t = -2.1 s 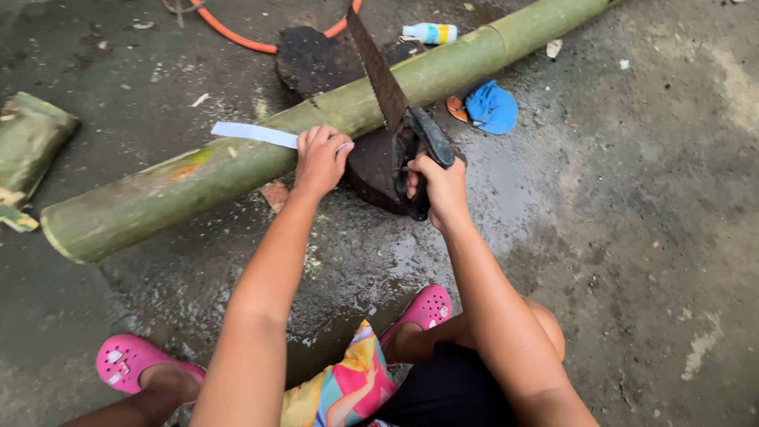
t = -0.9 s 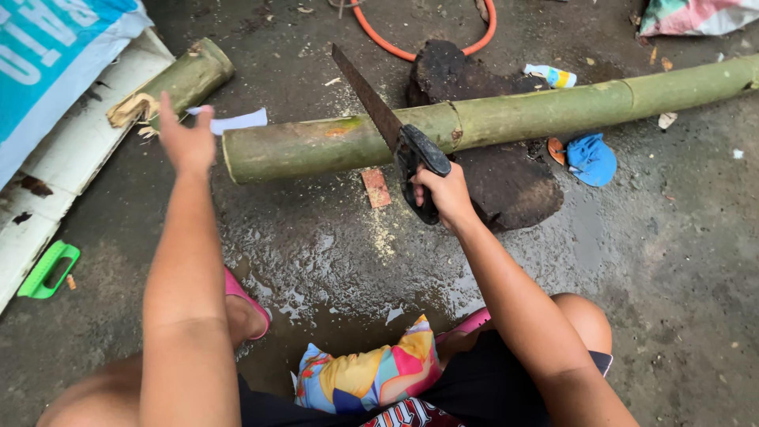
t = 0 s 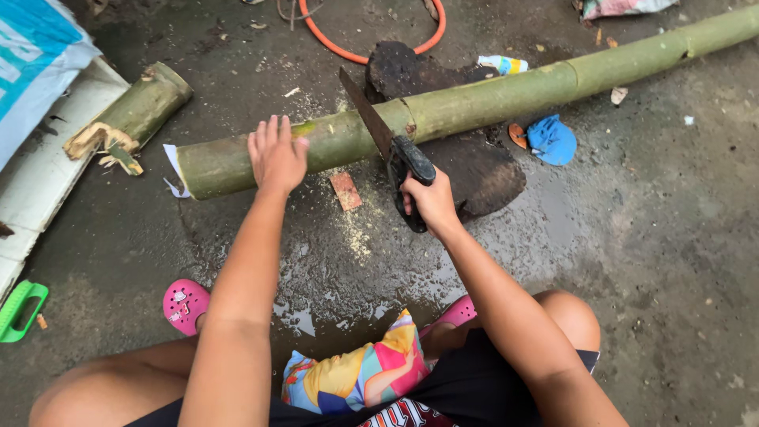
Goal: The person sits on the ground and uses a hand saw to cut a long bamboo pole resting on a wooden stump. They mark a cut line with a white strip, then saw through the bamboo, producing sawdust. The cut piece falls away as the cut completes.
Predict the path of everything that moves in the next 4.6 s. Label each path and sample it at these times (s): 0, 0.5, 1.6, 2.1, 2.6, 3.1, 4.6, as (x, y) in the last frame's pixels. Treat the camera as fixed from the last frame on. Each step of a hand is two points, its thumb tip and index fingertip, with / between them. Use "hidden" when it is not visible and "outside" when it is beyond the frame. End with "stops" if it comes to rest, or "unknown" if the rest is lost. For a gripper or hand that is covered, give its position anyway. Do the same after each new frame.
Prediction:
rusty hand saw with black handle: (388, 145) (390, 154) (344, 186) (342, 187) (331, 167) (337, 184) (341, 206)
long green bamboo pole: (448, 109) (445, 115) (437, 113) (437, 114) (427, 112) (417, 111) (424, 114)
left hand: (307, 138)/(289, 114) (333, 170)/(330, 154) (309, 120)/(302, 132) (310, 120)/(301, 131) (305, 120)/(297, 133) (305, 115)/(298, 135) (304, 121)/(296, 141)
right hand: (402, 185)/(406, 184) (409, 194)/(415, 188) (357, 245)/(361, 242) (351, 244)/(355, 240) (343, 225)/(348, 225) (349, 238)/(353, 241) (353, 269)/(356, 267)

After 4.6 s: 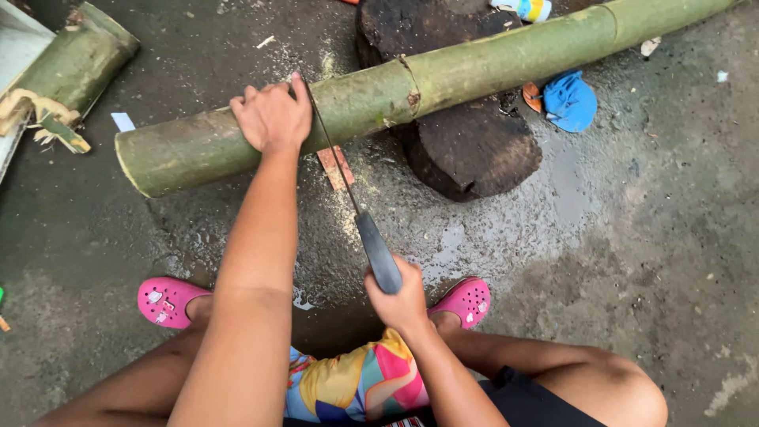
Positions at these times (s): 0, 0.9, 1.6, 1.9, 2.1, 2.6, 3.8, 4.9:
rusty hand saw with black handle: (349, 192) (340, 154) (329, 138) (335, 157) (319, 120) (334, 159) (335, 158) (321, 112)
right hand: (366, 268)/(370, 265) (359, 230)/(363, 233) (347, 218)/(352, 218) (355, 238)/(360, 238) (337, 198)/(343, 197) (350, 235)/(356, 233) (354, 235)/(361, 234) (343, 204)/(350, 204)

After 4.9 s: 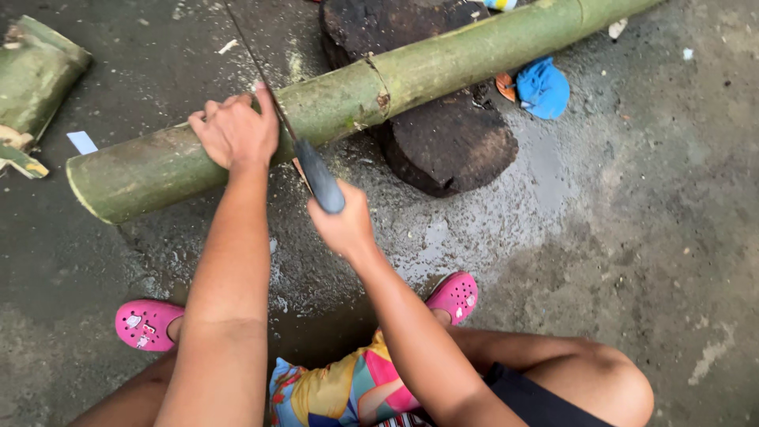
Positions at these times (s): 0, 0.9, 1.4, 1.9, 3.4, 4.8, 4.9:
rusty hand saw with black handle: (285, 121) (280, 114) (297, 155) (308, 180) (299, 153) (270, 98) (280, 112)
left hand: (257, 84)/(248, 108) (256, 84)/(246, 109) (254, 80)/(244, 106) (251, 84)/(243, 110) (275, 159)/(241, 80) (279, 168)/(235, 96) (278, 168)/(236, 98)
right hand: (316, 212)/(324, 212) (309, 198)/(312, 190) (324, 236)/(335, 236) (334, 254)/(340, 249) (326, 229)/(332, 229) (294, 169)/(302, 170) (306, 192)/(315, 190)

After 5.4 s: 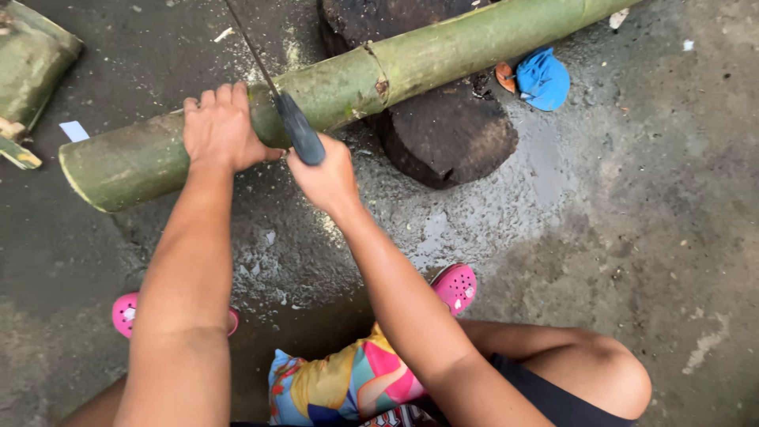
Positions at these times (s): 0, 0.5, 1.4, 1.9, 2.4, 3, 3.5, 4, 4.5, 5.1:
rusty hand saw with black handle: (270, 83) (270, 87) (279, 111) (270, 88) (316, 165) (318, 175) (297, 97) (328, 130) (298, 148) (275, 125)
right hand: (295, 162)/(303, 162) (285, 151)/(298, 139) (312, 188)/(319, 191) (301, 169)/(308, 168) (342, 231)/(348, 232) (344, 241)/(351, 245) (319, 172)/(322, 171) (344, 206)/(351, 210) (327, 223)/(333, 227) (303, 202)/(309, 200)

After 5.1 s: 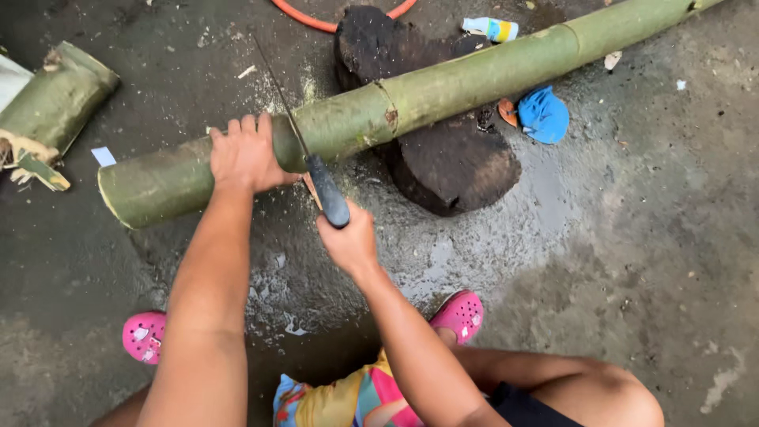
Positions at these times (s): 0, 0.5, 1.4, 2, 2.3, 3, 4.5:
rusty hand saw with black handle: (301, 142) (303, 149) (289, 109) (288, 100) (321, 175) (326, 181) (394, 104)
long green bamboo pole: (434, 94) (433, 85) (433, 85) (434, 86) (431, 86) (429, 85) (452, 97)
left hand: (300, 181)/(260, 113) (300, 181)/(257, 112) (297, 177)/(256, 108) (301, 179)/(261, 110) (303, 179)/(263, 112) (300, 177)/(260, 111) (317, 191)/(293, 122)
right hand: (324, 214)/(329, 212) (329, 227)/(334, 225) (313, 181)/(317, 181) (307, 170)/(314, 168) (343, 243)/(347, 243) (348, 253)/(351, 252) (419, 173)/(426, 176)

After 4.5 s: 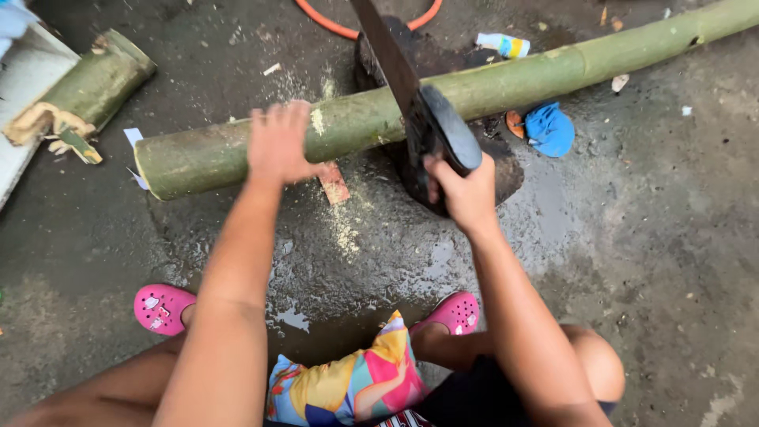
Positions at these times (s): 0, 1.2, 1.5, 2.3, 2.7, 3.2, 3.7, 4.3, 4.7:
rusty hand saw with black handle: (409, 95) (375, 149) (372, 148) (373, 142) (380, 147) (369, 155) (375, 151) (352, 158) (369, 166)
long green bamboo pole: (463, 95) (478, 114) (472, 113) (473, 122) (486, 126) (471, 100) (464, 104) stops
left hand: (331, 179)/(315, 112) (278, 169)/(269, 145) (289, 148)/(272, 162) (287, 134)/(283, 123) (292, 149)/(286, 148) (322, 157)/(288, 99) (329, 148)/(326, 127) (319, 136)/(320, 141) (317, 147)/(288, 113)
right hand: (427, 160)/(433, 163) (389, 192)/(395, 199) (392, 192)/(395, 190) (396, 177)/(400, 170) (386, 189)/(395, 183) (383, 203)/(389, 191) (395, 204)/(397, 192) (403, 209)/(393, 198) (380, 218)/(386, 213)

